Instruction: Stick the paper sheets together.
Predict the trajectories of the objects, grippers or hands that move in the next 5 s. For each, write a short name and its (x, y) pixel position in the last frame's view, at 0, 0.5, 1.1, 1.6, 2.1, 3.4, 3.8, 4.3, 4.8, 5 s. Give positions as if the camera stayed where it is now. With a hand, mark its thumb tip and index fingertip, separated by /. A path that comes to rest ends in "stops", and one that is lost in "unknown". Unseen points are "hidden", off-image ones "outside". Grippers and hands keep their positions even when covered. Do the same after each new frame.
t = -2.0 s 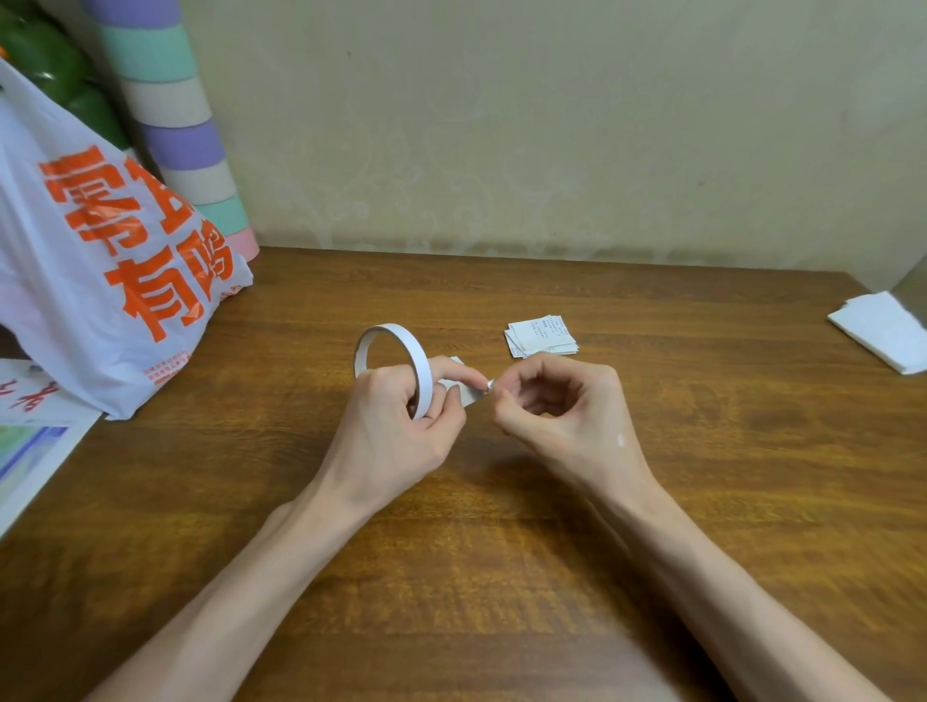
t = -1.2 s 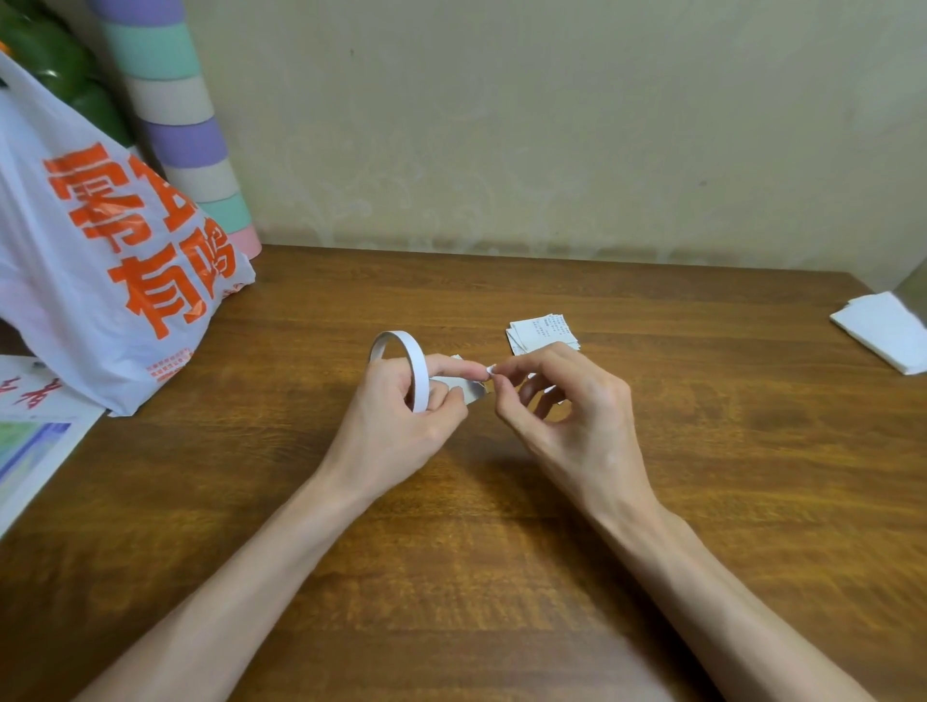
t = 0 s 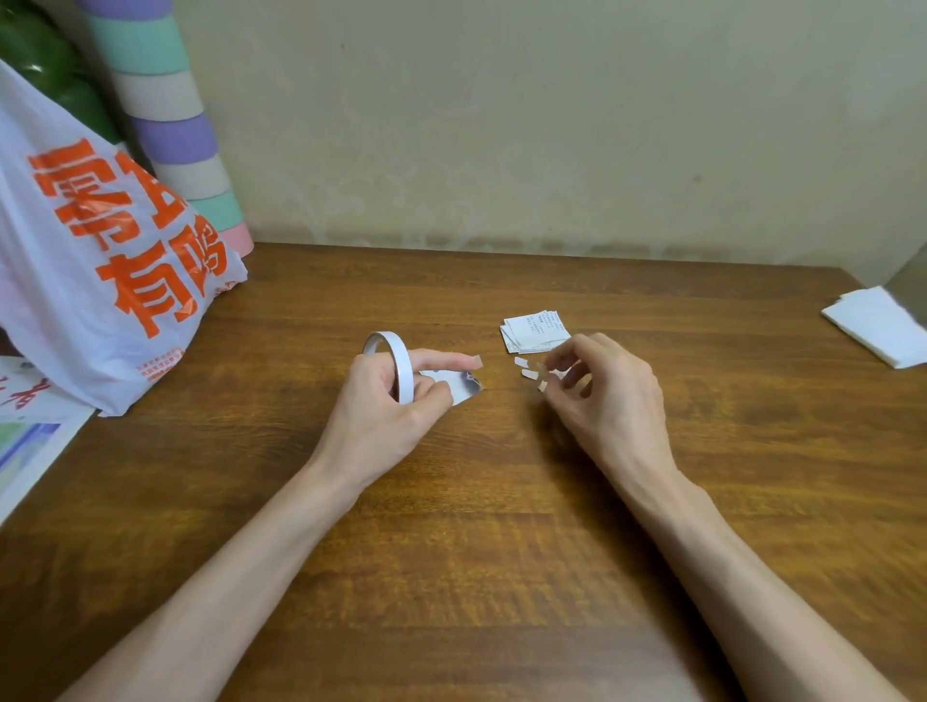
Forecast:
white tape roll: (388, 368) (381, 365) (345, 358) (342, 356) (349, 358) (400, 367) (401, 367) (404, 368) (402, 374) (411, 379)
paper card with dark patch: (456, 385) (456, 385) (456, 385) (445, 377) (447, 381) (471, 446) stops
small piece of clear tape: (477, 359) (469, 357) (427, 333) (420, 323) (417, 305) (489, 370) (490, 372) (493, 369) (480, 373) (481, 371)
left hand: (438, 384)/(478, 371) (430, 379)/(470, 362) (397, 359)/(429, 335) (402, 353)/(420, 345) (435, 360)/(417, 305) (451, 380)/(488, 376) (455, 379)/(489, 376) (458, 385)/(495, 373) (444, 391)/(485, 369) (446, 407)/(473, 405)
right hand: (549, 379)/(550, 372) (591, 361)/(570, 352) (463, 372)/(465, 352) (449, 382)/(457, 363) (454, 378)/(450, 367) (514, 381)/(486, 381) (506, 376)/(491, 382) (508, 373)/(503, 374) (496, 381)/(492, 379) (496, 379)/(493, 374)

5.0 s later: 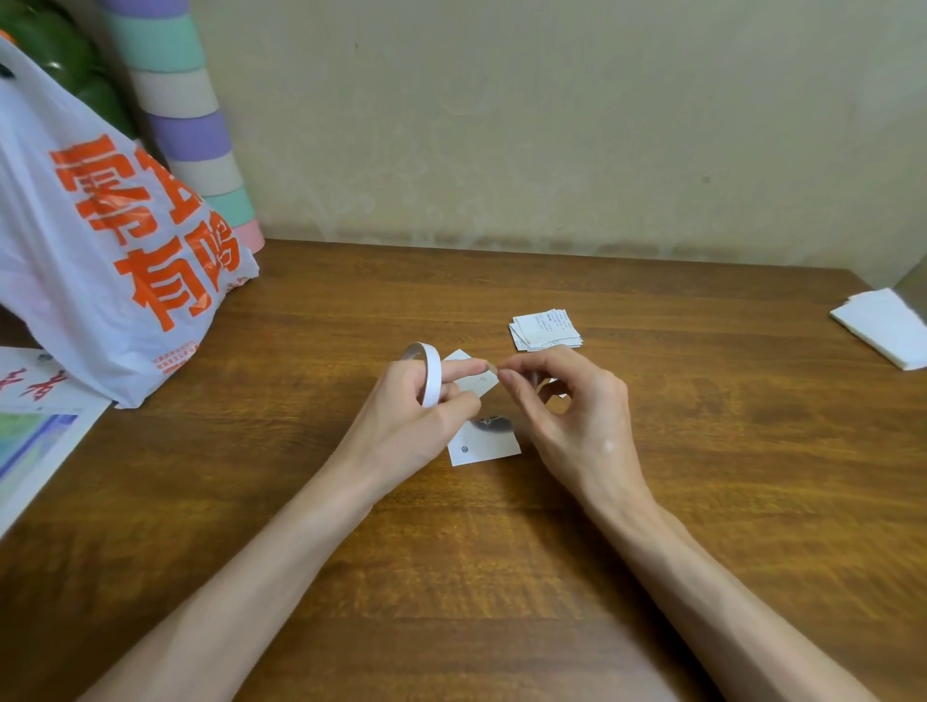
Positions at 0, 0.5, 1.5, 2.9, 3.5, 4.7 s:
white tape roll: (423, 375) (393, 376) (390, 384) (401, 395) (401, 394) (389, 388)
small piece of clear tape: (492, 368) (497, 362) (485, 426) (484, 425) hidden hidden
left hand: (457, 403)/(484, 401) (477, 416)/(469, 395) (471, 443)/(463, 408) (475, 442)/(487, 423) (471, 444)/(483, 424) (469, 444)/(459, 412)
right hand: (507, 375)/(504, 371) (514, 384)/(505, 367) (525, 425)/(482, 427) (528, 419)/(482, 422) (499, 410)/(499, 391) (491, 388)/(492, 377)

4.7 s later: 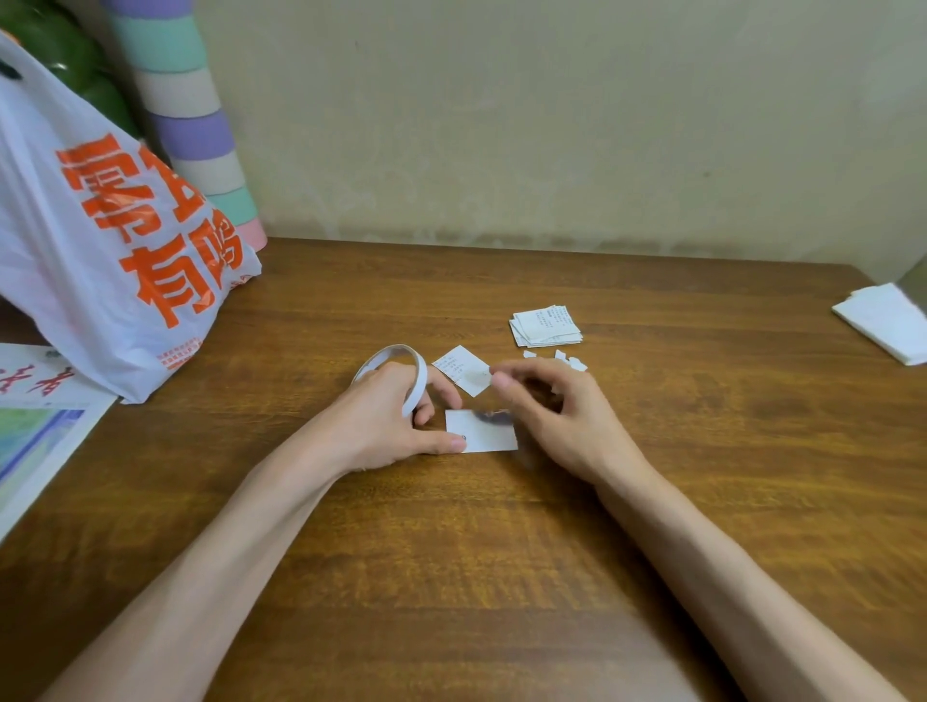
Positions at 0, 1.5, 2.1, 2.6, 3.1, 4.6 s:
white tape roll: (390, 384) (390, 366) (361, 356) (378, 373) (381, 382) (386, 385)
paper card with dark patch: (482, 431) (488, 451) (488, 451) (488, 451) (488, 451) hidden
paper card with printed text: (463, 371) (478, 402) (481, 429) (478, 435) (476, 437) (469, 442)
left hand: (469, 439)/(459, 407) (461, 382)/(453, 386) (438, 373)/(440, 363) (455, 424)/(459, 394) (441, 438)/(463, 401) (463, 443)/(468, 404)
right hand: (490, 382)/(492, 372) (501, 381)/(498, 388) (500, 402)/(509, 393) (499, 413)/(504, 410) (497, 416)/(500, 416) (469, 434)/(492, 417)

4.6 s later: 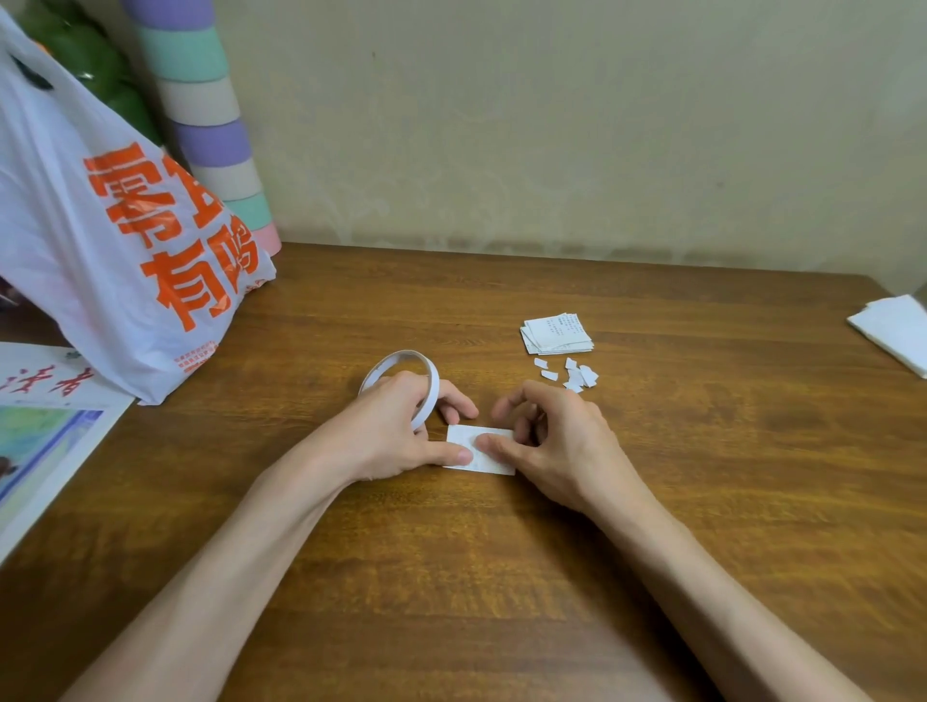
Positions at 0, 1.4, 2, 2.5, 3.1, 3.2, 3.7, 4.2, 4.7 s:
white tape roll: (398, 391) (418, 378) (409, 370) (415, 370) stops
paper card with printed text: (479, 449) (499, 395) (495, 384) (505, 388) stops
left hand: (474, 450)/(479, 410) (487, 387)/(487, 398) (483, 378)/(486, 384) (484, 379)/(479, 401) (483, 383)/(480, 397) (488, 388)/(487, 401) (486, 381)/(482, 388) (488, 380)/(487, 395) (488, 381)/(488, 393)
right hand: (480, 441)/(503, 425) (504, 394)/(520, 414) (503, 385)/(503, 388) (504, 388)/(498, 389) (511, 383)/(505, 393) (511, 385)/(505, 386) (506, 390)/(508, 394) (510, 383)/(511, 401) (508, 384)/(505, 388)

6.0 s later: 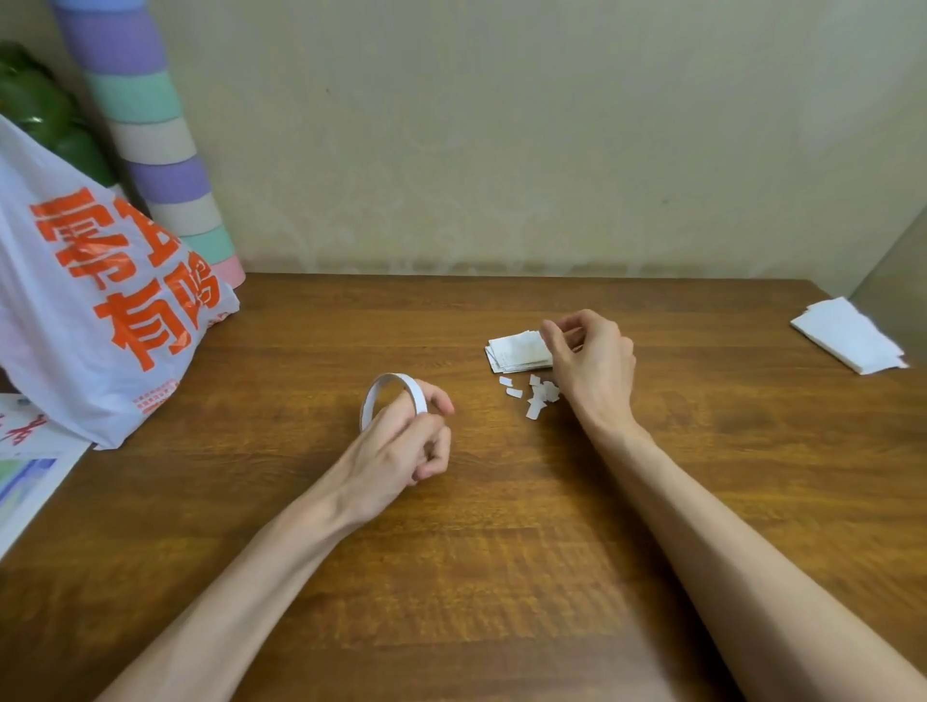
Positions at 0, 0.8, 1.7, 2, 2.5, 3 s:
white tape roll: (394, 405) (434, 404) (429, 370) (430, 369) (420, 379) (428, 382)
paper card with printed text: (520, 347) (514, 350) (514, 350) (514, 350) (498, 376) (503, 376)
left hand: (445, 412)/(448, 421) (459, 404)/(458, 440) (435, 390)/(439, 364) (438, 391)/(440, 356) (427, 400)/(431, 371) (435, 407)/(436, 394)
right hand: (549, 320)/(553, 332) (468, 414)/(453, 391) (522, 373)/(512, 343) (493, 352)/(503, 322) (470, 383)/(491, 353) (479, 390)/(476, 355)

